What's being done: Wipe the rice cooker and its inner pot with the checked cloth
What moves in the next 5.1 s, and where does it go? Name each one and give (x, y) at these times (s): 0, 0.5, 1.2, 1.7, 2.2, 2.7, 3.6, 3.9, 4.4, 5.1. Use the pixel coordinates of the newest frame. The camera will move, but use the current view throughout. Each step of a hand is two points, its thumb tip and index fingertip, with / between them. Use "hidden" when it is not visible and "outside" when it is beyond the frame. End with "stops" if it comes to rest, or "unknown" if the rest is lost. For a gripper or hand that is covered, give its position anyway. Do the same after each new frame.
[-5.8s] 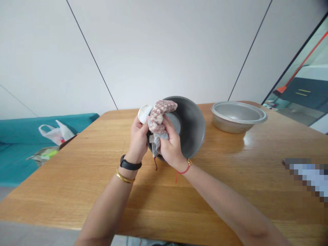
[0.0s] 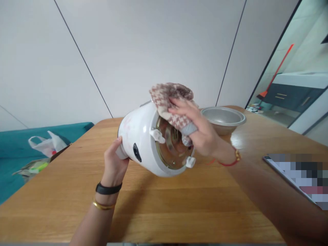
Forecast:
white rice cooker: (151, 139) (151, 129) (166, 138) (161, 137) (164, 132) (163, 128) (164, 131) (164, 131) (164, 131) (167, 133)
silver metal inner pot: (223, 120) (223, 120) (223, 120) (223, 120) (223, 120) (223, 120) (223, 120) (216, 103) (162, 113) (164, 117)
red and white checked cloth: (172, 104) (185, 151) (200, 105) (196, 132) (190, 131) (176, 136) (234, 173) stops
left hand: (124, 136)/(124, 138) (125, 138)/(120, 140) (134, 142)/(124, 141) (126, 123)/(128, 114) (137, 120)/(142, 117) (139, 118)/(145, 120) (130, 145)/(132, 143) (130, 145)/(131, 143) (136, 101)/(144, 103) (141, 123)/(148, 121)
right hand: (177, 124)/(163, 114) (189, 150)/(185, 145) (196, 103)/(195, 105) (198, 119)/(193, 118) (192, 120)/(188, 118) (170, 157)/(162, 146) (239, 119)/(238, 124) (231, 100)/(239, 102) (180, 106)/(183, 104) (185, 129)/(186, 122)

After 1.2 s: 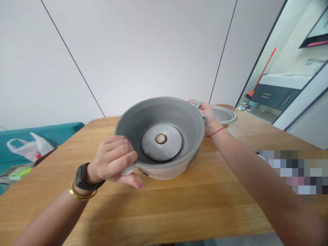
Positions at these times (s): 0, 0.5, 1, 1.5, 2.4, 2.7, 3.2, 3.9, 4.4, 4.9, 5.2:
white rice cooker: (161, 138) (156, 137) (159, 132) (158, 128) (159, 131) (159, 131) (159, 131) (162, 133) (204, 116) (210, 112) (210, 112)
silver metal inner pot: (224, 116) (224, 116) (224, 116) (224, 116) (224, 116) (210, 103) (157, 112) (159, 117) (203, 102) (211, 99) (211, 99)
red and white checked cloth: (195, 105) (192, 132) (186, 131) (172, 136) (227, 170) (227, 170) (227, 170) (227, 170) (227, 170) (227, 170) (225, 154)
left hand: (129, 144)/(117, 143) (119, 124)/(122, 114) (132, 120)/(137, 117) (134, 118)/(139, 120) (124, 147)/(126, 144) (125, 147)/(125, 144) (130, 100)/(139, 102) (135, 124)/(142, 121) (182, 109)/(188, 109) (187, 111)/(191, 112) (137, 140)/(143, 140)
right hand: (191, 103)/(191, 105) (193, 119)/(189, 118) (187, 120)/(183, 117) (165, 157)/(157, 147) (231, 118)/(230, 123) (224, 100)/(231, 102) (176, 106)/(178, 104) (180, 129)/(181, 122) (216, 114)/(217, 110) unknown

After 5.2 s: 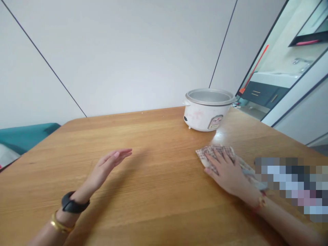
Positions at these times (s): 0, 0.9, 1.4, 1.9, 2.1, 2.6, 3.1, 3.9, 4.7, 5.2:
red and white checked cloth: (227, 165) (226, 146) stops
left hand: (119, 153)/(129, 151) (94, 169)/(95, 163) (107, 175)/(109, 170) (108, 171)/(110, 168) (108, 171)/(110, 168) (109, 171)/(111, 168) (109, 173)/(111, 169) (111, 175)/(112, 173) (113, 177)/(115, 174) (114, 177)/(115, 174)
right hand: (206, 170)/(205, 156) (189, 150)/(189, 155) (189, 156)/(190, 159) (187, 157)/(189, 160) (187, 157)/(188, 160) (185, 159)/(187, 162) stops

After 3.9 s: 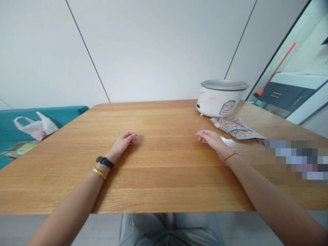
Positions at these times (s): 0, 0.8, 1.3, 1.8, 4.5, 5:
white rice cooker: (221, 100) (221, 100) (221, 100) (221, 100) (119, 107) (118, 106)
silver metal inner pot: (224, 85) (224, 85) (224, 85) (224, 85) (116, 93) (115, 91)
left hand: (138, 134)/(136, 137) (139, 136)/(138, 138) (140, 136)/(138, 138) (140, 136)/(138, 138) (80, 79)/(92, 93) (83, 96)/(92, 102)

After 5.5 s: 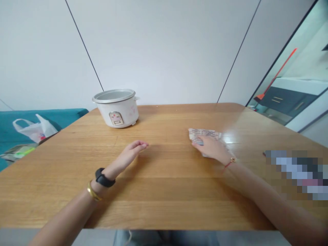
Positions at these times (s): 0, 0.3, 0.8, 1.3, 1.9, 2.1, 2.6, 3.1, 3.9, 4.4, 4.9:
red and white checked cloth: (205, 140) (148, 164) (100, 143) (104, 141) stops
left hand: (147, 144)/(148, 145) (160, 159)/(154, 150) (110, 141)/(107, 138) (137, 149)/(138, 147) (131, 145)/(131, 147) (131, 145)/(131, 147) (130, 144)/(130, 147) (131, 146)/(131, 148) (128, 145)/(129, 149) stops
right hand: (193, 144)/(195, 139) (176, 147)/(177, 137) (181, 147)/(180, 144) (207, 134)/(203, 140) (211, 134)/(208, 141) (206, 136)/(203, 144) (204, 137)/(202, 145) (200, 141)/(198, 149) (199, 143)/(198, 153) (196, 143)/(196, 154) (196, 144)/(196, 155)

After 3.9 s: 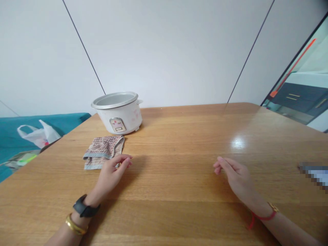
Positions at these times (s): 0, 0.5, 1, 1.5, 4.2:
white rice cooker: (118, 115) (118, 115) (118, 115) (118, 115) (157, 112)
silver metal inner pot: (115, 100) (115, 100) (115, 100) (115, 100) (156, 94)
left hand: (131, 159)/(132, 162) (131, 160)/(132, 163) (131, 159)/(131, 163) (132, 160)/(132, 163) (125, 94)/(127, 95)
right hand: (218, 158)/(215, 169) (215, 159)/(213, 170) (214, 159)/(213, 170) (214, 159)/(212, 171) (174, 92)/(176, 96)

